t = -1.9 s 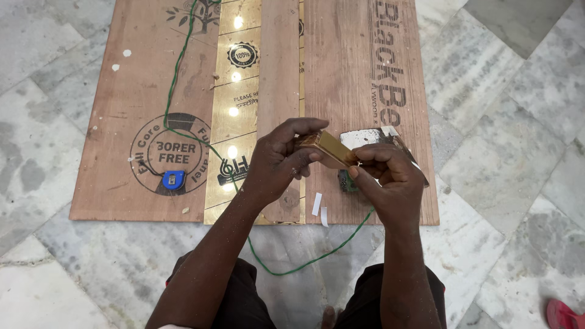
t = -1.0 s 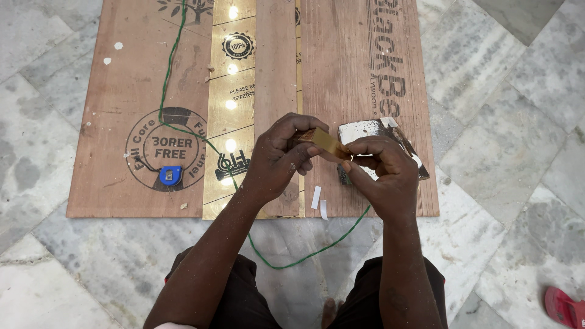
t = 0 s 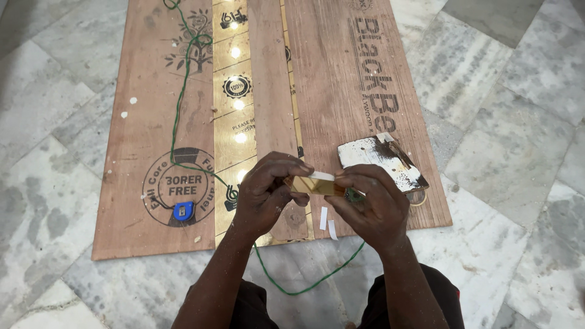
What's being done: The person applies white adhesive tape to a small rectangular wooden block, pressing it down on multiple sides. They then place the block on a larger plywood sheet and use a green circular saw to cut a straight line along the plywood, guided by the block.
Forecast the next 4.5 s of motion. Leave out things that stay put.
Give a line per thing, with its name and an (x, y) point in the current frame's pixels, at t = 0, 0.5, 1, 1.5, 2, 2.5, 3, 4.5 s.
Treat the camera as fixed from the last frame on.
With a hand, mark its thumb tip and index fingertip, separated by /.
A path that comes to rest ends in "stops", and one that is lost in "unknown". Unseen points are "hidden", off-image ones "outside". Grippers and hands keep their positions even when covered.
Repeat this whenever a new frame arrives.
small wooden block with white face: (316, 183) (319, 183) (318, 177) (322, 175) (322, 170) (333, 176) stops
left hand: (296, 186)/(301, 172) (300, 188)/(304, 174) (309, 199)/(301, 184) (313, 198)/(305, 188) (310, 194)/(304, 187) (314, 198)/(307, 163) (321, 194)/(318, 156) (325, 199)/(317, 162)
right hand: (326, 194)/(342, 180) (328, 190)/(344, 180) (325, 191)/(342, 188) (329, 188)/(346, 186) (324, 196)/(349, 175) (339, 197)/(353, 174) (341, 198)/(349, 172) (350, 191)/(360, 155)

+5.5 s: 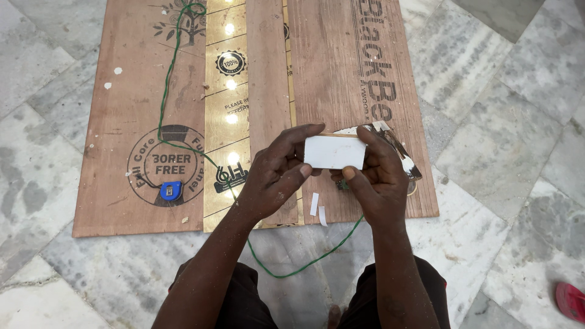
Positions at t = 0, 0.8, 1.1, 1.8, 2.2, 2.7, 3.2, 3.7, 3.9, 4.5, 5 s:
small wooden block with white face: (335, 152) (339, 150) (336, 152) (331, 159) (326, 153) (326, 158) (328, 156) (335, 151) (329, 155) (329, 161) (327, 164)
left hand: (308, 167)/(317, 126) (319, 165)/(322, 130) (314, 162)/(320, 132) (326, 175)/(326, 145) (320, 169)/(319, 142) (323, 179)/(327, 140) (325, 171)/(325, 147) (321, 163)/(322, 136) (313, 160)/(314, 138) (323, 181)/(319, 142) (322, 180)/(319, 145)
right hand: (347, 167)/(360, 131) (353, 163)/(366, 128) (344, 173)/(355, 138) (338, 176)/(346, 145) (343, 172)/(352, 132) (322, 176)/(349, 137) (345, 159)/(351, 132) (362, 141)/(351, 145) (331, 173)/(358, 125) (317, 184)/(338, 147) (315, 179)/(331, 150)

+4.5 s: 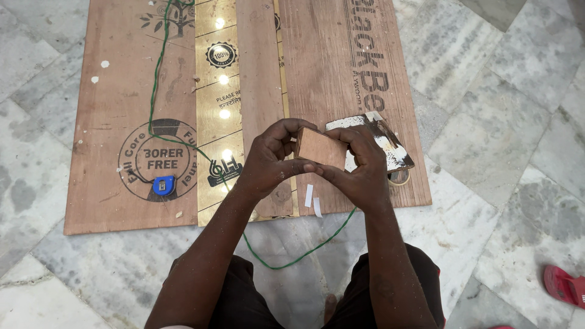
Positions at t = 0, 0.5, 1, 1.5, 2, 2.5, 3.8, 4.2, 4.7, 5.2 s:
small wooden block with white face: (321, 148) (319, 151) (284, 127) (257, 136) (264, 129) (285, 134) (296, 144) (310, 137) (299, 145) (306, 148)
gold adhesive edge strip: (309, 196) (309, 196) (309, 196) (306, 192) (310, 148) (315, 128) (333, 136) (326, 135) (324, 143) (323, 131)
left hand: (316, 168)/(311, 130) (315, 167)/(311, 133) (281, 128)/(272, 107) (249, 131)/(258, 116) (279, 135)/(271, 113) (295, 133)/(289, 115) (319, 143)/(302, 121) (315, 148)/(309, 117) (321, 148)/(311, 126) (327, 157)/(325, 133)
right hand: (309, 172)/(330, 135) (308, 167)/(323, 137) (315, 176)/(316, 175) (305, 201)/(317, 198) (319, 157)/(323, 158) (340, 141)/(343, 129) (351, 140)/(346, 138) (346, 140)/(345, 136) (345, 148)/(345, 144) (344, 147)/(345, 142)

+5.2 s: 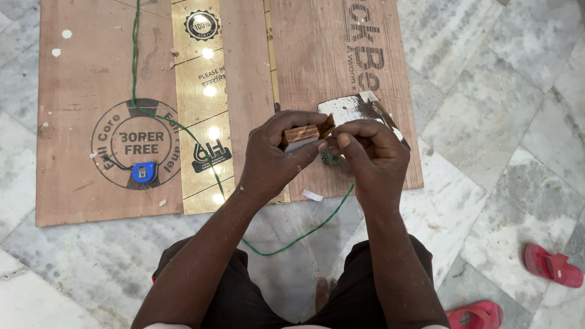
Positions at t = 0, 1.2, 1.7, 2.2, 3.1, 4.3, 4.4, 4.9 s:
small wooden block with white face: (301, 138) (308, 144) (263, 124) (266, 129) (282, 153) (294, 109) (296, 110) (303, 115)
gold adhesive edge strip: (327, 128) (337, 138) (279, 104) (280, 112) (310, 176) (353, 115) (354, 114) (338, 110)
white backing paper strip: hidden hidden (322, 126) (299, 137) (316, 167) (313, 232) stops
left hand: (325, 147)/(322, 121) (331, 157)/(330, 131) (274, 115)/(269, 89) (271, 121)/(269, 93) (297, 160)/(305, 131) (283, 117)/(279, 70) (286, 119)/(279, 70) (285, 120)/(288, 72)
right hand: (343, 137)/(344, 130) (349, 141)/(346, 137) (342, 140)/(338, 135) (335, 128)/(325, 128) (336, 163)/(325, 159) (348, 138)/(357, 116) (347, 138)/(358, 116) (341, 140)/(346, 120)

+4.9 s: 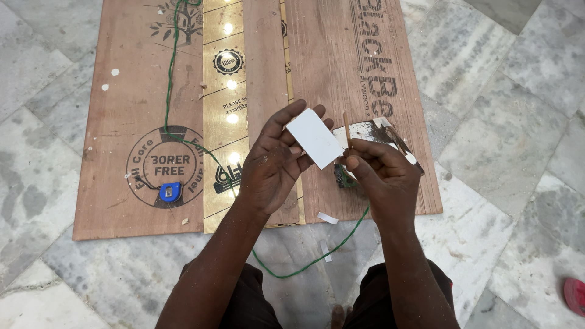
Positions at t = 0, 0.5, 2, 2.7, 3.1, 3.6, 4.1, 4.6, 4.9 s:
small wooden block with white face: (314, 138) (321, 142) (319, 156) (312, 158) stops
gold adhesive edge strip: (347, 133) (349, 135) (331, 141) (327, 149) stops
left hand: (297, 142)/(301, 101) (308, 149)/(310, 105) (315, 148)/(322, 124) (320, 149)/(315, 133) (319, 149)/(314, 136) (318, 151)/(313, 136) (318, 151)/(312, 137) (319, 154)/(312, 133) (321, 158)/(312, 131)
right hand: (350, 161)/(355, 143) (353, 162)/(358, 145) (342, 171)/(347, 151) (334, 174)/(337, 156) stops

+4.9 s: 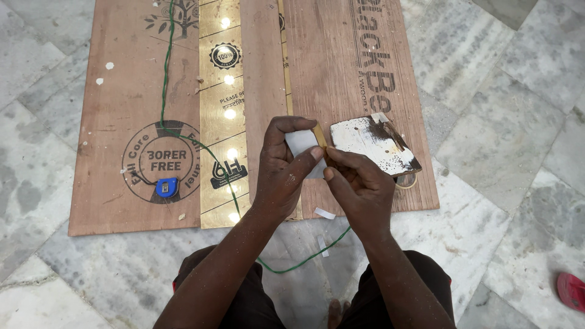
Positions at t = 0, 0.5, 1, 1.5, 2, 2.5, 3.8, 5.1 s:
small wooden block with white face: (306, 153) (306, 153) (305, 153) (307, 150) (308, 149) (309, 147) (309, 158) (319, 149)
gold adhesive edge strip: (322, 143) (320, 142) (320, 143) (322, 145) (320, 144) (324, 138) (324, 146) (335, 145)
left hand: (317, 151)/(308, 125) (314, 152)/(307, 124) (315, 155)/(306, 127) (314, 147)/(304, 119) (316, 144)/(305, 118) (324, 150)/(314, 116) (324, 159)/(311, 130) (331, 149)/(321, 121)
right hand: (328, 172)/(332, 150) (327, 172)/(330, 153) (327, 173)/(330, 154) (339, 165)/(334, 136) (338, 155)/(331, 153) (324, 171)/(332, 139) (324, 183)/(335, 151) (343, 150)/(331, 146)

